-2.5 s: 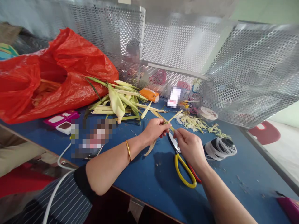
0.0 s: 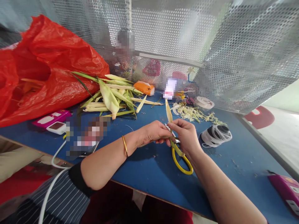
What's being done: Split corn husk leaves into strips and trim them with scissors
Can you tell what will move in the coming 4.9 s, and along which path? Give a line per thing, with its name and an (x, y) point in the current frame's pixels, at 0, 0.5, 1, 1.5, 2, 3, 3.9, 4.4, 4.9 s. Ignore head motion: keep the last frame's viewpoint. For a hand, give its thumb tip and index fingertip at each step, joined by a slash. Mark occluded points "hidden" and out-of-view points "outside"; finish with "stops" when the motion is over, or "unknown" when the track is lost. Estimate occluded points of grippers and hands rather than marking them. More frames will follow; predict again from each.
crossed corn husk strips: (171, 136) (168, 123) (165, 121) (164, 118) (164, 120) (164, 116) (166, 119) (165, 118) (168, 119)
left hand: (172, 136)/(175, 142) (168, 120)/(172, 126) (168, 119)/(170, 122) (167, 118)/(169, 117) (169, 120)/(169, 118) (167, 117)/(168, 120) (169, 117)/(170, 122) (167, 114)/(170, 119) (170, 118)/(173, 120)
right hand: (167, 121)/(171, 127) (180, 115)/(177, 118) (169, 123)/(170, 128) (166, 127)/(162, 127) (167, 129)/(162, 133) (169, 121)/(167, 127) (178, 114)/(177, 115) (162, 123)/(160, 129) (170, 118)/(167, 121)

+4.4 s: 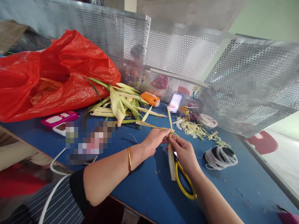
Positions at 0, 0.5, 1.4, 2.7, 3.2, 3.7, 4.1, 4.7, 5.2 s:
crossed corn husk strips: (171, 132) (174, 133) (182, 137) (174, 137) (170, 132) (173, 133) (172, 135) (178, 157) (167, 136)
left hand: (174, 129)/(176, 133) (177, 133)/(180, 136) (167, 122)/(170, 125) (178, 136)/(177, 139) (170, 128)/(169, 131) (173, 133)/(175, 133) (176, 134)/(174, 134) (186, 159)/(180, 162) (172, 132)/(169, 137)
right hand: (168, 137)/(165, 143) (177, 133)/(173, 135) (181, 134)/(184, 141) (181, 135)/(176, 135) (171, 141)/(173, 147) (172, 139)/(171, 149) (179, 136)/(175, 138) (179, 137)/(177, 140) (173, 147)/(169, 148)

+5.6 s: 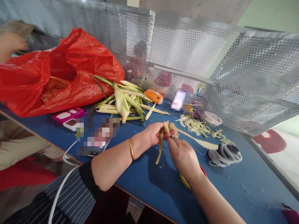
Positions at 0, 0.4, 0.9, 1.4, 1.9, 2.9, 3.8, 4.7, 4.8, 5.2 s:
crossed corn husk strips: (167, 128) (167, 127) (177, 132) (179, 131) (174, 128) (181, 133) (177, 130) stops
left hand: (168, 122)/(172, 126) (167, 120)/(172, 124) (181, 128)/(181, 133) (180, 131)/(185, 133) (175, 127)/(175, 126) (187, 135)/(184, 137) (176, 131)/(176, 132) (178, 133)/(178, 133) (178, 134)/(179, 133) (180, 135)/(179, 135)
right hand: (172, 142)/(166, 143) (169, 142)/(165, 139) (183, 132)/(183, 136) (181, 131)/(182, 135) (177, 133)/(176, 137) (186, 131)/(185, 139) (189, 132)/(187, 132) (184, 137)/(186, 144) (183, 137)/(185, 144) (181, 135)/(182, 143)

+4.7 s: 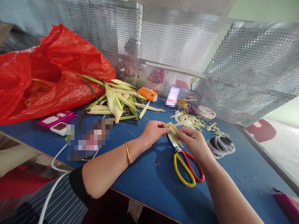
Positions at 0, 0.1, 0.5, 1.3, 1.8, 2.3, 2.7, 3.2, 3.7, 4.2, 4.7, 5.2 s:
crossed corn husk strips: (172, 129) (172, 129) (172, 129) (176, 144) (181, 150) (173, 131) (171, 135) (170, 129) (167, 124) (168, 124) (168, 123) (168, 127)
left hand: (172, 130)/(172, 129) (172, 131)/(173, 130) (174, 132)/(173, 132) (178, 147)/(177, 150) (183, 157)/(182, 160) (180, 133)/(179, 135) (180, 132)/(177, 139) (174, 129)/(174, 134) (176, 128)/(174, 128) (175, 124)/(172, 128) (172, 123)/(170, 125) (177, 127)/(170, 131)
right hand: (177, 133)/(180, 140) (177, 133)/(179, 140) (175, 131)/(177, 139) (174, 133)/(178, 140) (191, 121)/(193, 126) (190, 120)/(188, 131) (174, 128)/(175, 133) (180, 123)/(180, 130) (166, 134)/(166, 137) (166, 135)/(170, 142) (175, 130)/(175, 130) (173, 133)/(175, 142)

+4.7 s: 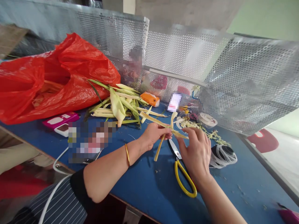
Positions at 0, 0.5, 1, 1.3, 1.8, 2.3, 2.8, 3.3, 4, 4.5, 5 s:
crossed corn husk strips: (171, 129) (170, 133) (170, 131) (170, 132) (174, 139) (178, 147) (180, 150) (173, 128) (171, 128) (171, 133) (171, 133)
left hand: (174, 129)/(172, 131) (180, 134)/(172, 137) (175, 127)/(175, 134) (176, 130)/(174, 137) (178, 140)/(176, 147) (186, 146)/(180, 154) (185, 151)/(182, 159) (179, 132)/(179, 133) (176, 130)/(176, 130) (177, 132)/(171, 136) (176, 128)/(174, 137)
right hand: (177, 136)/(177, 137) (175, 139)/(176, 148) (177, 140)/(179, 150) (179, 136)/(178, 144) (180, 133)/(183, 141) (180, 133)/(179, 140) (179, 134)/(181, 140) (170, 138)/(169, 144) (175, 136)/(176, 143) (175, 140)/(178, 149) (177, 133)/(179, 144)

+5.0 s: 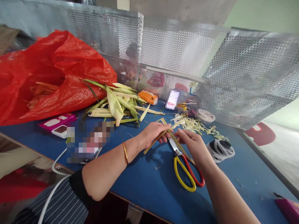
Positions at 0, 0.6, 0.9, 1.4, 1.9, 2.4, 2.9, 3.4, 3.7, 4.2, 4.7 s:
crossed corn husk strips: (169, 130) (172, 139) (170, 132) (168, 133) (171, 132) (171, 133) (168, 130) (168, 130) (167, 129) (172, 138) (168, 127)
left hand: (174, 125)/(172, 134) (178, 137)/(175, 144) (173, 128)/(172, 134) (173, 131)/(169, 134) (172, 131)/(174, 132) (174, 131)/(176, 133) (170, 128)/(171, 131) (172, 130)/(172, 133) (171, 126)/(172, 132) (177, 138)/(174, 141) (170, 125)/(172, 128)
right hand: (175, 130)/(177, 141) (177, 129)/(177, 136) (173, 135)/(169, 136) (173, 135)/(169, 138) (172, 134)/(170, 136) (172, 134)/(168, 135) (176, 133)/(173, 134) (175, 138)/(169, 137) (176, 139)/(170, 134) (176, 130)/(174, 134) (170, 135)/(169, 132)

